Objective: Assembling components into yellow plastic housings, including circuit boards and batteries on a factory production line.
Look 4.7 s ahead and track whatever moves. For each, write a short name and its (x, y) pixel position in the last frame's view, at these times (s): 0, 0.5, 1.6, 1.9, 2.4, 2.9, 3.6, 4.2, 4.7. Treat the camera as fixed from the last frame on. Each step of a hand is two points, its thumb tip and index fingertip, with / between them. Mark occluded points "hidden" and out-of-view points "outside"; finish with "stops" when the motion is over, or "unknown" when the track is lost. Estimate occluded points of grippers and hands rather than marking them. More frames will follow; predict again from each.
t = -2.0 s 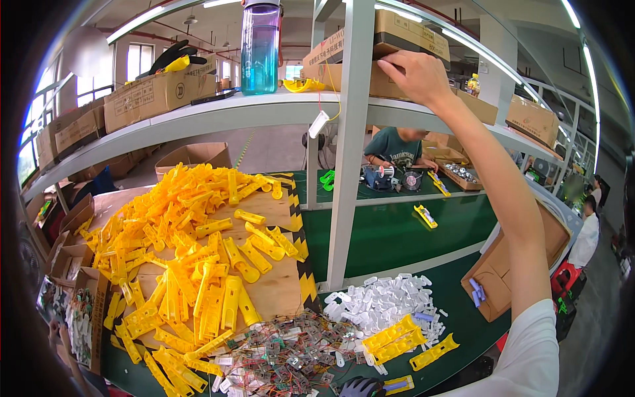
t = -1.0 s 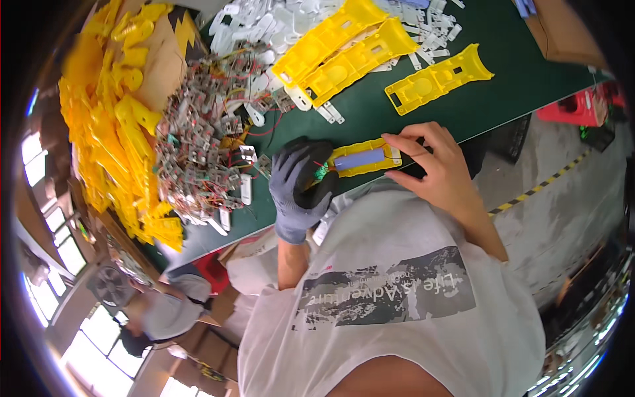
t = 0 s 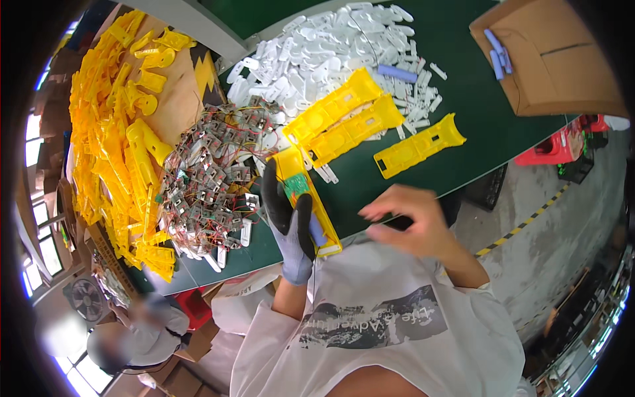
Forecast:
yellow housing with battery and circuit board: (308, 201) (341, 197) (344, 197) (351, 196) (344, 201) (336, 203) (334, 197) (343, 197) (344, 191)
small white plastic piece: hidden (373, 55) (364, 196) (376, 192) (365, 196) (346, 192) (344, 190) (347, 191) hidden
left hand: (305, 196)/(269, 166) (328, 189)/(317, 167) (335, 193)/(330, 179) (341, 192)/(335, 178) (336, 195)/(329, 179) (328, 201)/(322, 185) (332, 201)/(324, 184) (337, 198)/(333, 181) (335, 190)/(334, 173)
right hand: (372, 232)/(368, 214) (370, 58)/(370, 51) (360, 198)/(365, 193) (359, 200)/(368, 197) (355, 201)/(363, 200) (342, 207)/(342, 175) (346, 203)/(342, 176) (351, 201)/(345, 174) (352, 193)/(347, 171)

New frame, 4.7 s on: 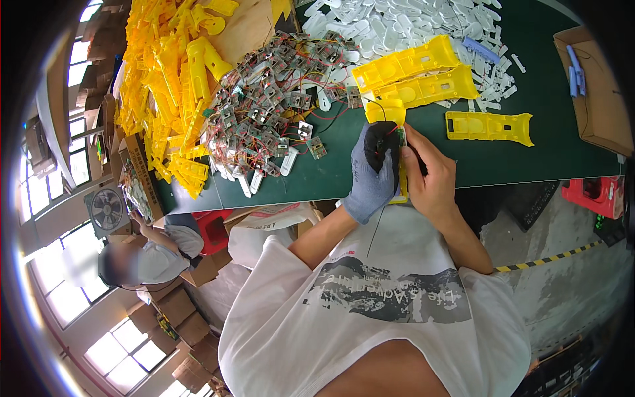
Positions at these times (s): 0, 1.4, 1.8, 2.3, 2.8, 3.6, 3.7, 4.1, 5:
yellow housing with battery and circuit board: (396, 149) outside outside outside stops
empty yellow plastic housing: (488, 128) (488, 128) (488, 128) (488, 128) (495, 134) (390, 134) (393, 143) (416, 155) (372, 95)
small circuit board with wires: hidden hidden hidden hidden hidden hidden hidden (356, 60) (444, 102)
left hand: (389, 143)/(392, 126) outside outside unknown
right hand: (405, 150)/(406, 126) (487, 187)/(501, 179) (491, 178)/(511, 173) (495, 168)/(513, 164) (491, 160)/(502, 156) (509, 115)/(511, 109) (472, 104)/(472, 96) (363, 63)/(354, 52) (457, 91)/(450, 81)

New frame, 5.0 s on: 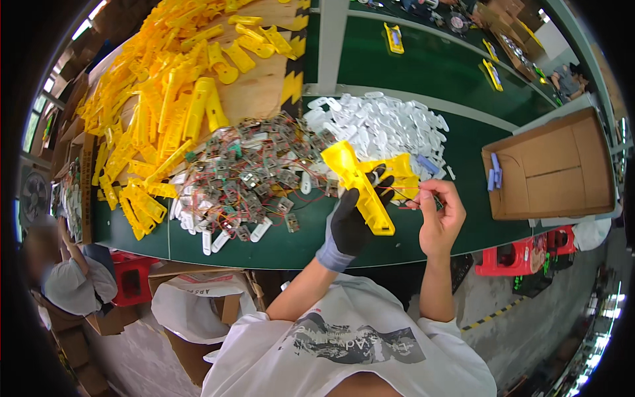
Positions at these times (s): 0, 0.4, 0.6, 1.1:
empty yellow plastic housing: (358, 188) (407, 223) (387, 203) (361, 175)
small circuit board with wires: (409, 198) (403, 214) (401, 220) (366, 227)
left hand: (351, 192)/(372, 174) (394, 243)/(400, 222) (383, 220)/(385, 200) (363, 192)/(357, 176)
right hand: (419, 192)/(416, 185) (397, 227)/(399, 209) (400, 225)/(400, 217) (376, 239)/(375, 227)

